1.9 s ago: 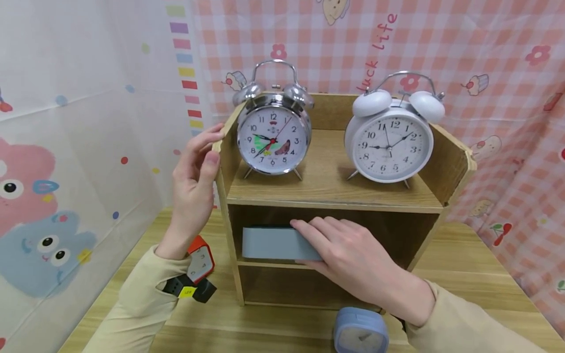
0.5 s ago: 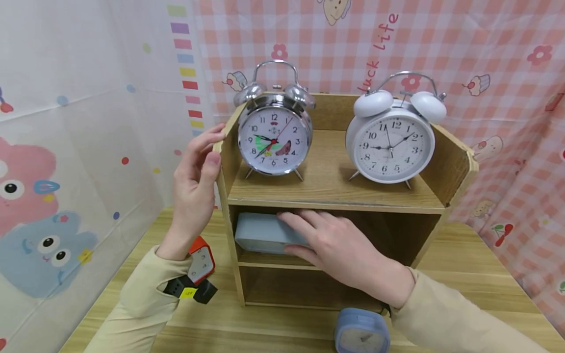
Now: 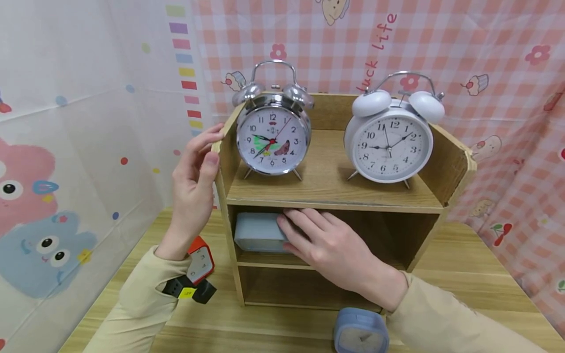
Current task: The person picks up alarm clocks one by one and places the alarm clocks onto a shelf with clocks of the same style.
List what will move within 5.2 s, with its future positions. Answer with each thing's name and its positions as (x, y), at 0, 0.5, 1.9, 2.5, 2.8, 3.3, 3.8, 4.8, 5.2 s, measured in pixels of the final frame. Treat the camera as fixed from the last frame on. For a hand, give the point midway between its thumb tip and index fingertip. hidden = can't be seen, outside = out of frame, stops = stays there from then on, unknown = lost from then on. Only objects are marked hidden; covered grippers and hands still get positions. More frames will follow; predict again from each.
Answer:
left hand: (223, 145) (222, 144) (222, 145) (222, 145) (222, 145) (222, 145) (222, 145) (219, 142) (199, 145)
right hand: (278, 227) (285, 222) (284, 223) (284, 222) (285, 222) (280, 228) (276, 251) (291, 272) (333, 237)

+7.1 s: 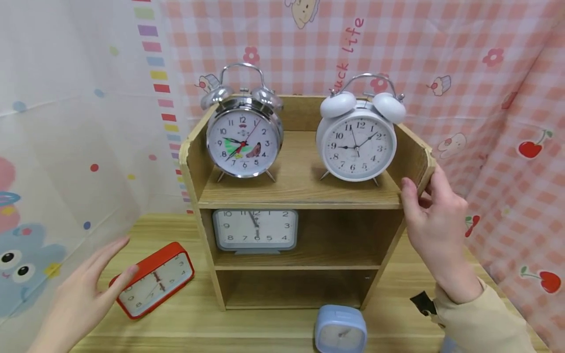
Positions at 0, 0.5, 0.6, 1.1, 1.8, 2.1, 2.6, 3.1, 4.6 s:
red rectangular alarm clock: (154, 280) (154, 280) (154, 280) (154, 280) (160, 277) (159, 279) (157, 278) (155, 284) (191, 308)
left hand: (141, 248) (137, 260) (139, 261) (150, 261) (160, 260) (161, 262) (160, 262) (156, 267) (194, 299)

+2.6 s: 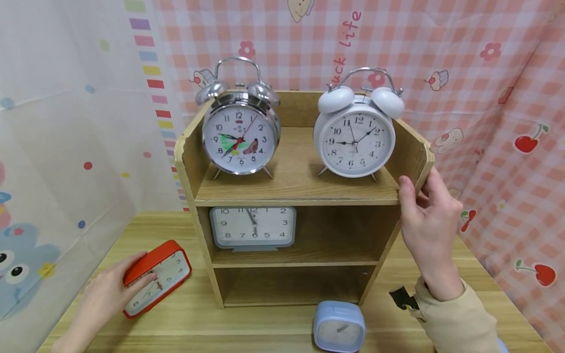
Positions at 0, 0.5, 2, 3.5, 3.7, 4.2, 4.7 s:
red rectangular alarm clock: (153, 278) (150, 284) (187, 308) (285, 299) (295, 296) (321, 288) (340, 264)
left hand: (157, 260) (153, 266) (192, 298) (284, 292) (294, 288) (315, 280) (333, 258)

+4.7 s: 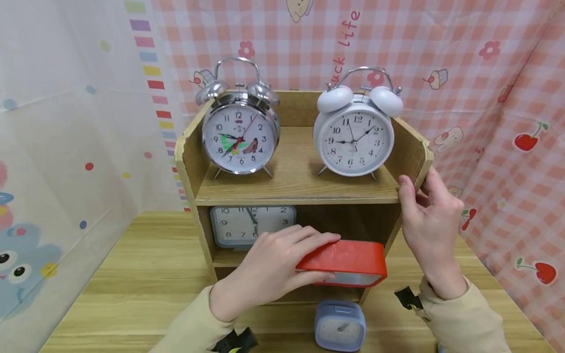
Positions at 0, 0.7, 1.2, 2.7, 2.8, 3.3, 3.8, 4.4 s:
red rectangular alarm clock: (340, 263) (349, 248) (353, 243) (348, 234) (348, 234) (346, 232) stops
left hand: (333, 257) (342, 242) (346, 237) (354, 225) (353, 227) (350, 223) (349, 219) (347, 216)

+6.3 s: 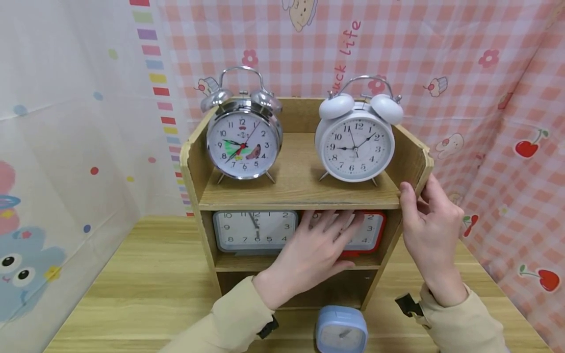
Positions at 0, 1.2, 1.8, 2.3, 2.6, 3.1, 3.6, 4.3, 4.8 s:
left hand: (354, 238) (352, 300) (348, 320) (349, 317) (349, 313) (348, 314) (348, 316) (350, 322) (345, 326)

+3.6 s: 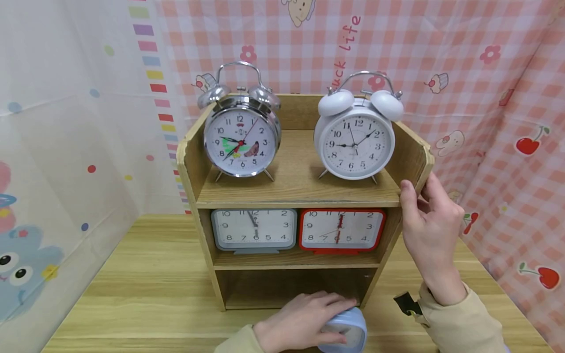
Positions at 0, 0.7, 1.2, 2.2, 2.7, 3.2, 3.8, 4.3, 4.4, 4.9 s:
small light blue alarm clock: (342, 331) (342, 334) (338, 339) (310, 316) (291, 304) (274, 298) (265, 291) (259, 288) stops
left hand: (347, 314) (349, 320) (345, 324) (315, 307) (298, 298) (282, 290) (273, 285) (269, 281) stops

